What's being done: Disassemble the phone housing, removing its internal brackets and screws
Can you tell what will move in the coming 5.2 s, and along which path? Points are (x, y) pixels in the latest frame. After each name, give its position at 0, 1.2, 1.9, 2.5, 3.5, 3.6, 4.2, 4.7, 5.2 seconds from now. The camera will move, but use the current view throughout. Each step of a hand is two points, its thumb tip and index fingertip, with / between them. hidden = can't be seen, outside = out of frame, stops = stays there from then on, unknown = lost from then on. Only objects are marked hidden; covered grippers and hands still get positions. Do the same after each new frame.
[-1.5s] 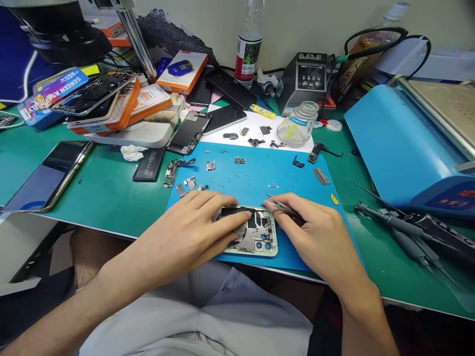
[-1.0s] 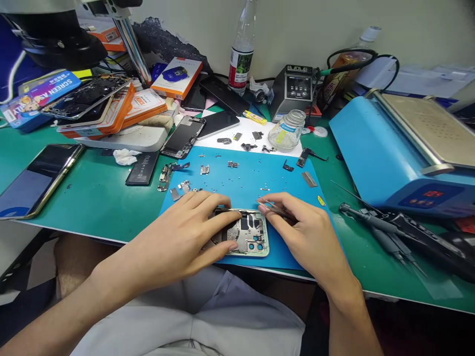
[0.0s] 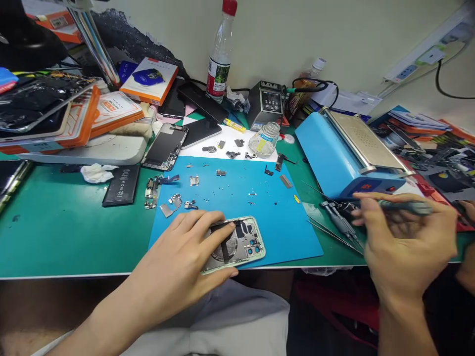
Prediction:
opened white phone housing: (229, 244) (238, 240) (237, 241) (236, 240) (236, 240) (236, 239) (235, 240) (237, 240) (239, 251)
gray precision screwdriver: (397, 206) (311, 190) (268, 212) (266, 210) (266, 210) (266, 210) (265, 211) (269, 210) (304, 253)
left hand: (230, 263)/(234, 228) (237, 231)/(242, 227) (237, 234)/(241, 227) (233, 231)/(243, 226) (234, 232)/(243, 227) (234, 233)/(243, 228) (234, 233)/(244, 226) (240, 244)/(243, 227) (237, 273)/(245, 240)
right hand: (363, 197)/(384, 193) (301, 187)/(316, 180) (270, 205)/(276, 184) (265, 206)/(274, 184) (265, 205)/(271, 183) (265, 205)/(272, 183) (264, 207)/(270, 184) (274, 204)/(280, 183) (288, 247)/(325, 246)

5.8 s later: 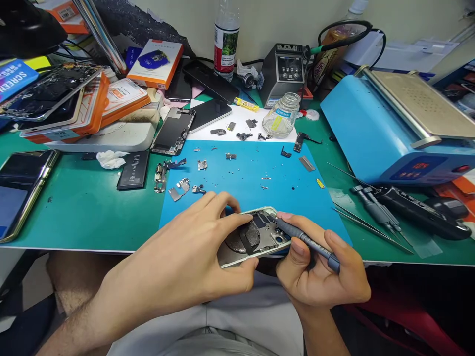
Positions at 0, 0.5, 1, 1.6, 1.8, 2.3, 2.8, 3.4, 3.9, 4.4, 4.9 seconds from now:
gray precision screwdriver: (306, 241) (305, 238) (338, 238) (285, 213) (283, 210) (284, 210) (286, 209) (286, 211) (330, 240) (323, 237) (332, 230)
left hand: (250, 255)/(255, 239) (247, 253)/(254, 240) (247, 258)/(256, 224) (242, 236)/(251, 220) (242, 233)/(252, 220) (241, 231)/(252, 219) (241, 231)/(250, 221) (246, 236)/(251, 221) (241, 263)/(253, 220) (241, 259)/(251, 220) (241, 259)/(250, 222)
right hand: (292, 237)/(329, 221) (288, 231)/(311, 214) (319, 227)/(357, 217) (278, 207)/(297, 177) (274, 204)/(295, 175) (274, 204)/(297, 175) (276, 203)/(298, 175) (279, 205)/(300, 175) (343, 230)/(356, 208) (323, 222)/(350, 200) (342, 228)/(367, 204)

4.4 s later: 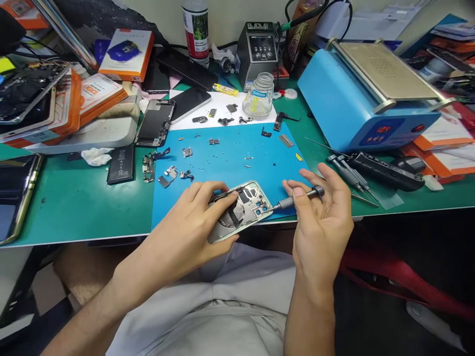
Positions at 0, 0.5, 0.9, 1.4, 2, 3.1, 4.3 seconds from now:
gray precision screwdriver: (298, 199) (306, 193) (317, 187) (321, 221) (318, 265) (330, 327) (289, 257)
left hand: (231, 229)/(237, 195) (231, 229)/(236, 197) (234, 213)/(240, 197) (249, 226)/(253, 198) (258, 273)/(286, 278) (216, 282)/(251, 273) (238, 273)/(257, 257)
right hand: (297, 186)/(318, 164) (312, 187)/(335, 166) (343, 181)/(342, 173) (341, 213)/(339, 203) (343, 268)/(350, 222) (285, 310)/(419, 316) (298, 258)/(319, 215)

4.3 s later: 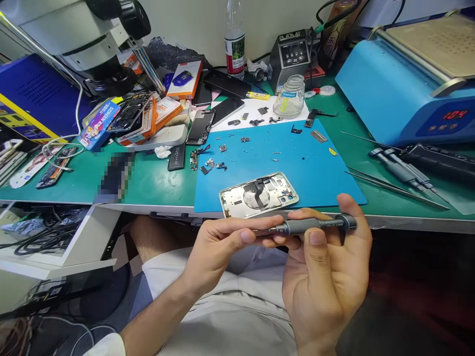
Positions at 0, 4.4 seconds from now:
opened white phone housing: (258, 196) (264, 210)
gray precision screwdriver: (308, 226) (373, 180)
left hand: (260, 227)/(276, 219) (261, 221)/(270, 185)
right hand: (314, 223)/(342, 194) (353, 177)/(382, 160)

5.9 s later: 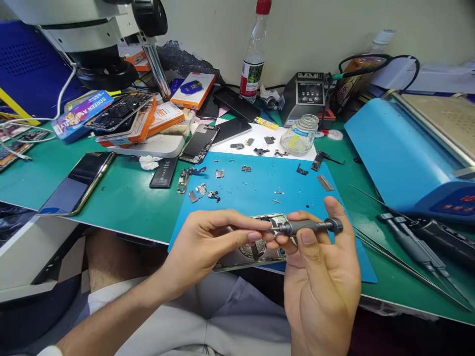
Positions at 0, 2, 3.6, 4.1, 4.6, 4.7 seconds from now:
gray precision screwdriver: (304, 228) hidden (296, 256) (291, 253) (285, 250) (290, 244)
left hand: (263, 232)/(272, 224) (252, 264)/(264, 237) (258, 268)/(252, 249) (256, 264)/(254, 248) stops

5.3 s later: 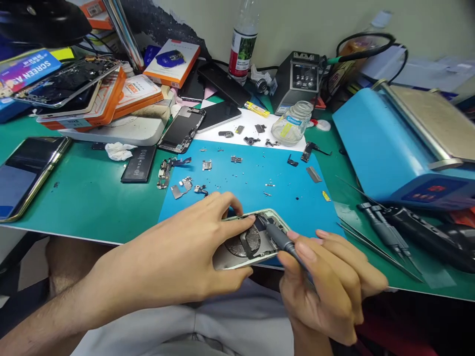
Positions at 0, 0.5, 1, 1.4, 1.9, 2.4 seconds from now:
opened white phone housing: (246, 240) (243, 243) (246, 240) (243, 251) (238, 259) (238, 259)
gray precision screwdriver: (286, 245) (283, 243) (326, 185) (337, 223) (306, 244) (302, 243)
left hand: (245, 266)/(253, 248) (251, 274)/(257, 242) (238, 262)/(259, 216) (245, 241)/(255, 225) (260, 259)/(270, 248) (252, 259)/(265, 249)
right hand: (281, 254)/(309, 246) (286, 246)/(293, 246) (321, 180)/(328, 179) (356, 219)/(363, 192) (313, 245)/(334, 209) (306, 242)/(328, 208)

